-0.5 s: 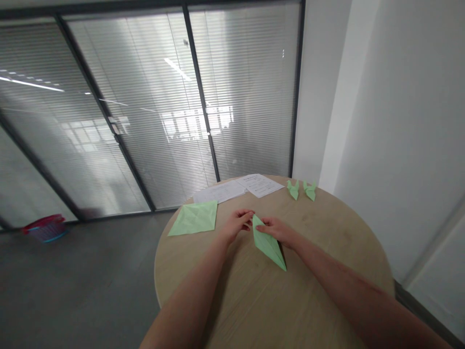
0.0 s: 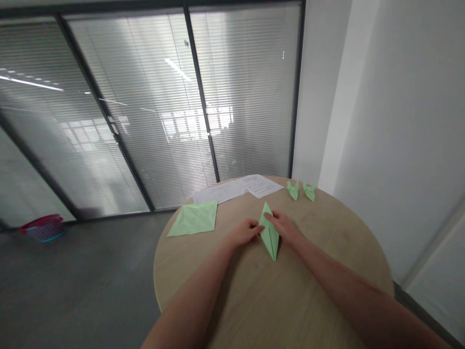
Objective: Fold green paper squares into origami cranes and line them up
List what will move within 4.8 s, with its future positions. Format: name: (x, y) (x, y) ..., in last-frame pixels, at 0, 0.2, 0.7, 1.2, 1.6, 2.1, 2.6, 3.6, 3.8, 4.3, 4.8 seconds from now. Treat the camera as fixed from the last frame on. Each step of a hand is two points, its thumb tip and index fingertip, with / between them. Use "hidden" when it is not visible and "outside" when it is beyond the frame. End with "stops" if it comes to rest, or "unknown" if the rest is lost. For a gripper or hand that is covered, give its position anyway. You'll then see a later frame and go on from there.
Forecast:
partly folded green origami paper: (270, 232) (266, 230) (261, 223) (265, 216) (268, 213) (268, 215) (262, 221) (259, 222) stops
left hand: (267, 227)/(258, 236) (263, 222)/(256, 233) (260, 218)/(255, 227) (266, 229)/(258, 237) (265, 235)/(258, 242) (261, 228)/(257, 234) (258, 217)/(254, 226) (257, 219)/(252, 225) (255, 217)/(250, 219) (256, 217)/(251, 212) (254, 219)/(252, 216)

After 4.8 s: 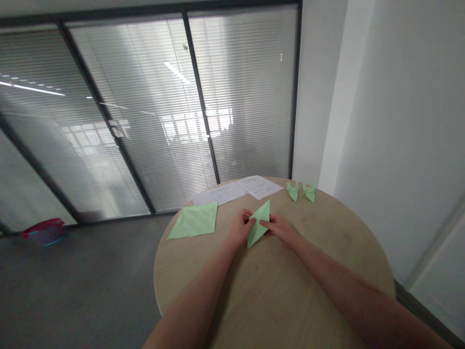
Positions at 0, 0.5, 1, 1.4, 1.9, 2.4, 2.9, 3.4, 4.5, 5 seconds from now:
left hand: (254, 221)/(252, 217) (259, 220)/(254, 223) (261, 220)/(255, 214) (261, 220)/(259, 227) (261, 220)/(259, 226) (257, 217)/(257, 222) (258, 217)/(257, 222) (259, 218)/(257, 223) (258, 217)/(256, 226) (252, 219)/(250, 216)

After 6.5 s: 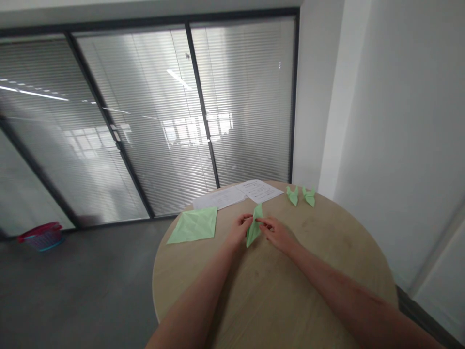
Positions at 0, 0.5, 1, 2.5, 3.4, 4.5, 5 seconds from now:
left hand: (255, 217)/(254, 218) (254, 222)/(256, 221) (252, 225)/(254, 221) (259, 221)/(255, 223) (265, 226)/(265, 224) (259, 223)/(257, 230) (261, 226)/(257, 220)

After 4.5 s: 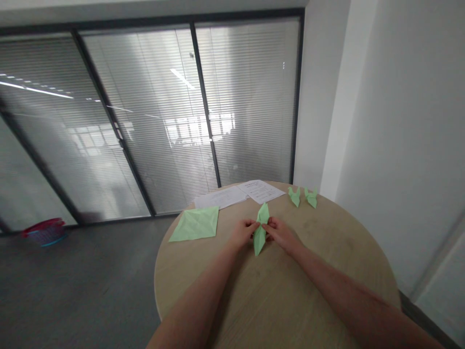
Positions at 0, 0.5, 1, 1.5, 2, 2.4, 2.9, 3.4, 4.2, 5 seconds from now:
left hand: (261, 223)/(258, 230) (263, 226)/(259, 220) (260, 220)/(258, 225) (259, 218)/(257, 221) (263, 224)/(257, 230) (262, 220)/(256, 227) (261, 222)/(258, 227) (261, 224)/(257, 227) stops

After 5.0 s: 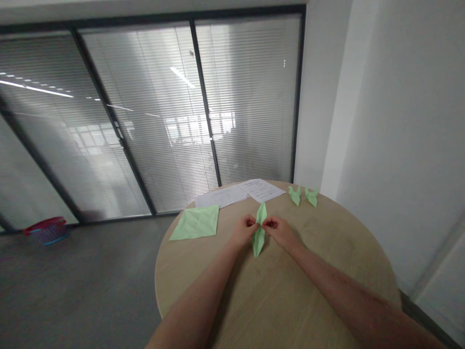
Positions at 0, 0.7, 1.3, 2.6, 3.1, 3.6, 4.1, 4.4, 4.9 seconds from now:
left hand: (261, 225)/(254, 226) (261, 221)/(256, 227) (263, 223)/(264, 226) (264, 224)/(263, 222) (262, 222)/(258, 227) (262, 222)/(257, 224) (264, 223)/(259, 228) (262, 221)/(257, 227) (263, 222)/(255, 221)

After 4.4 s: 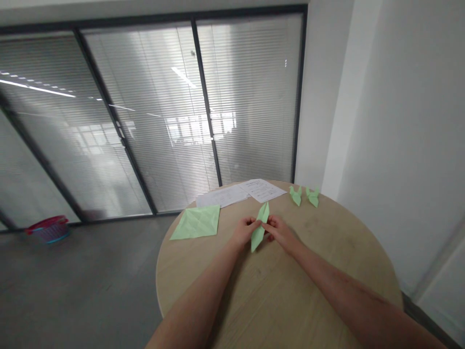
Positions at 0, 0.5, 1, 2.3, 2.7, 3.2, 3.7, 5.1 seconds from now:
partly folded green origami paper: (260, 227) (262, 227) (262, 225) (262, 237) (262, 249) (262, 251) (263, 245) (264, 231)
left hand: (262, 220)/(257, 227) (263, 221)/(256, 220) (261, 219)/(260, 226) (263, 221)/(260, 228) (260, 217)/(257, 224) (252, 211)/(252, 218) (263, 224)/(258, 229) (260, 228)/(263, 225)
right hand: (262, 223)/(262, 223) (263, 223)/(265, 217) (262, 223)/(261, 225) (257, 234)/(261, 239) (257, 246)/(263, 248) (257, 248)/(262, 250) (255, 240)/(258, 243) (265, 222)/(259, 229)

